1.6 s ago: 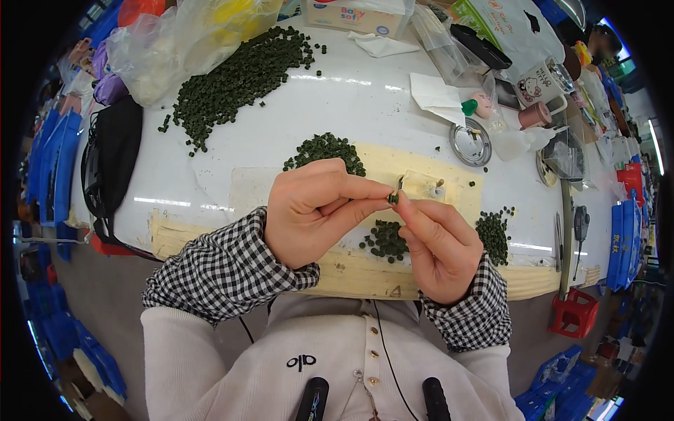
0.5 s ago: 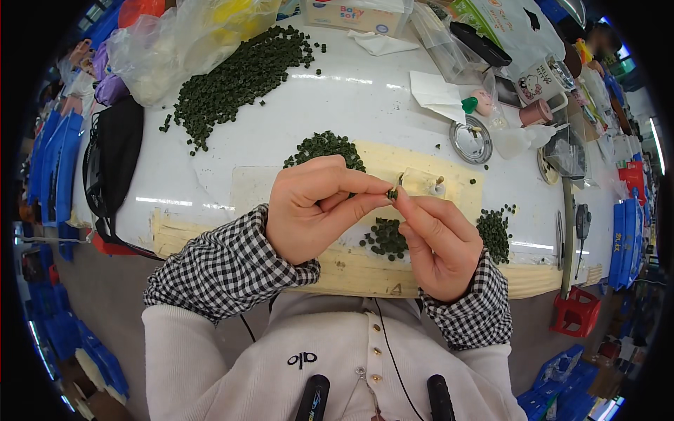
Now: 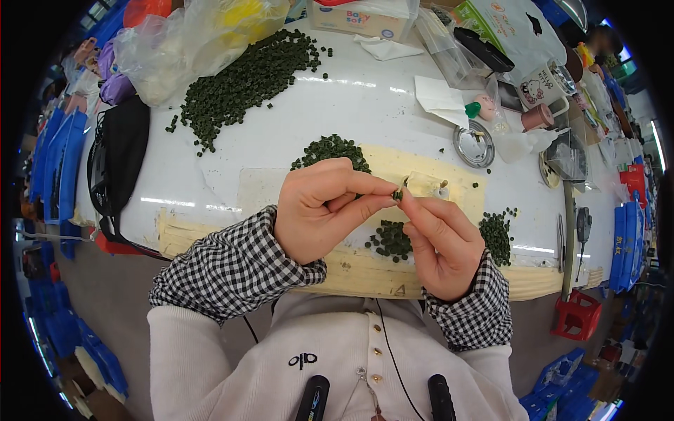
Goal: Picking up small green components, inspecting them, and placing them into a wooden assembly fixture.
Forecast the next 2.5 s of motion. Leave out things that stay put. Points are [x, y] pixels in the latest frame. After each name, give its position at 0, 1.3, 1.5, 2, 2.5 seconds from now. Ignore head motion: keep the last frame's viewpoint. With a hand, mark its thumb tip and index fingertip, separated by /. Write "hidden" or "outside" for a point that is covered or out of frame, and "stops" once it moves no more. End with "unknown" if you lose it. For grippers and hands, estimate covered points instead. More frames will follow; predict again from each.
small green component: [397, 195] [399, 196] [398, 227] hidden hidden
right hand: [408, 223]/[402, 193] [415, 222]/[414, 192] [449, 214]/[454, 183] [468, 206]/[473, 181] [515, 220]/[516, 203]

